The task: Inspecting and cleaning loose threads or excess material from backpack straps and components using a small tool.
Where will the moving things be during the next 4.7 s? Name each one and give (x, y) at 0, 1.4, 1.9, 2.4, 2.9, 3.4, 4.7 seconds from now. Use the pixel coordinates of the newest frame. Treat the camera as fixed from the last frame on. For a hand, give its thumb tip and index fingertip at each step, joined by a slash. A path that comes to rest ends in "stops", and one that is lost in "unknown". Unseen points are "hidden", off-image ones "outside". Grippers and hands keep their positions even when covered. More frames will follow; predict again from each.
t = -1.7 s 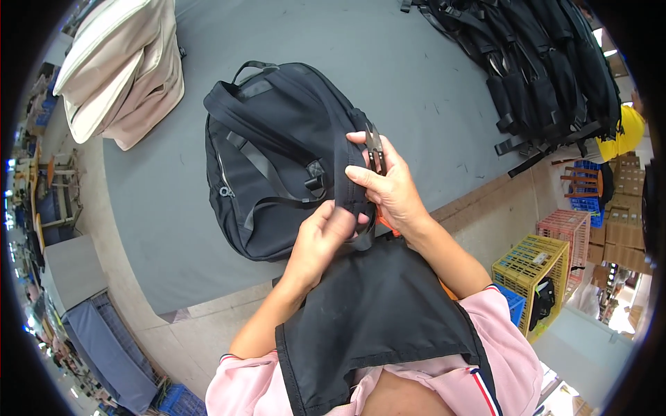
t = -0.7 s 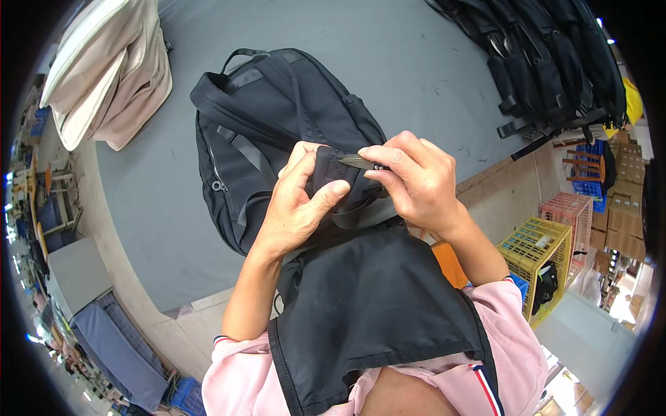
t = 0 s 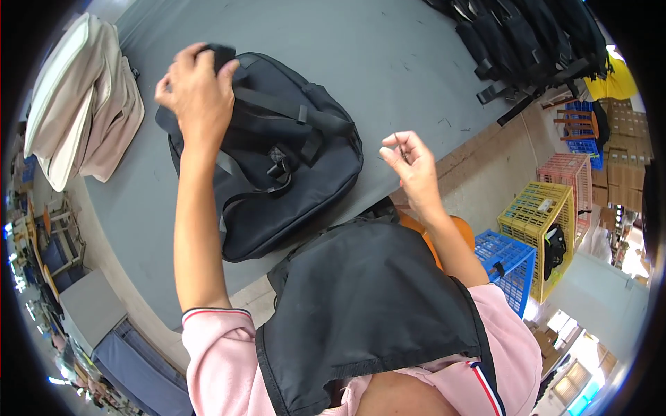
black backpack: (273, 154) (291, 152) (284, 145) (281, 146) (282, 139) (283, 139) (289, 149)
thread snips with orange cord: (404, 154) (386, 113) (379, 132) (392, 136) (381, 137) (378, 157) (373, 170)
left hand: (233, 61)/(212, 55) (340, 109)/(335, 108) (342, 112)/(347, 105) (344, 124)/(348, 117) (339, 160)/(336, 140) (351, 159)/(340, 130) (364, 140)/(358, 128)
right hand: (381, 152)/(386, 146) (372, 111)/(377, 115) (377, 138)/(383, 125) (377, 138)/(387, 127) (362, 145)/(363, 141) (376, 163)/(381, 147) (349, 170)/(367, 165)

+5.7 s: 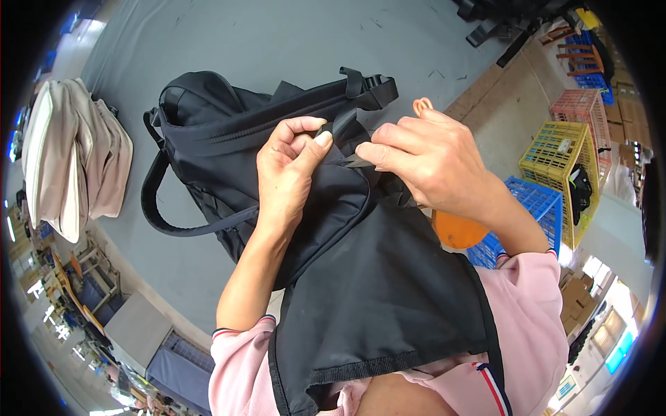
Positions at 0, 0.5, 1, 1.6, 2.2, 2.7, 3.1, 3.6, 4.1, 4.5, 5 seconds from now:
black backpack: (255, 172) (257, 167) (262, 166) (264, 167) (263, 168) (263, 167) (260, 166) (258, 168) (259, 168) (258, 168) (254, 158)
thread snips with orange cord: (366, 163) (347, 144) (411, 149) (368, 153) (369, 150) (358, 146) (402, 145) (373, 154) (366, 153) (372, 156) (363, 158)
left hand: (328, 134)/(323, 126) (326, 128)/(319, 113) (327, 127)/(321, 112) (330, 126)/(322, 110) (331, 124)/(323, 109) (330, 124)/(321, 108) (322, 120)/(314, 106) (319, 121)/(310, 108) (319, 120)/(310, 108) (320, 118)/(313, 106) (332, 116)/(325, 91)
right hand: (387, 162)/(370, 150) (339, 171)/(339, 145) (385, 156)/(390, 143) (394, 160)/(373, 146) (385, 150)/(373, 138) (354, 163)/(352, 151) (378, 152)/(386, 152) (377, 160)/(371, 142) (381, 159)/(369, 144) (376, 161)/(371, 147) (338, 166)/(350, 132)

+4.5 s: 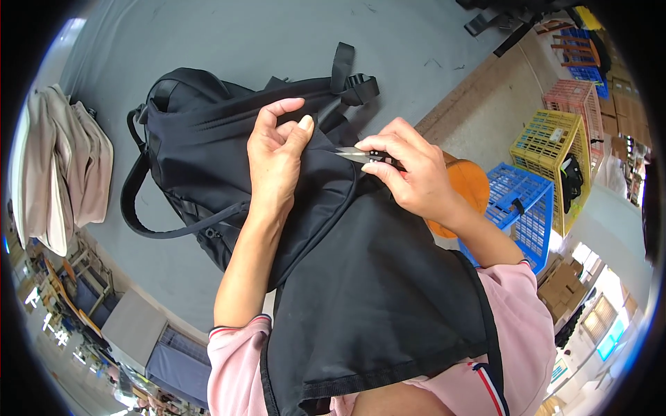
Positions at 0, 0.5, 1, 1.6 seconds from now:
black backpack: (245, 168) (240, 161) (227, 176) (220, 180)
thread snips with orange cord: (368, 157) (359, 159) (345, 182) (389, 89)
left hand: (311, 116)/(302, 102) (325, 117)/(317, 88) (270, 156)/(261, 132) (136, 225)/(109, 242)
right hand: (373, 162)/(367, 148) (331, 168)/(344, 130) (343, 190)/(344, 173) (366, 82)/(354, 76)

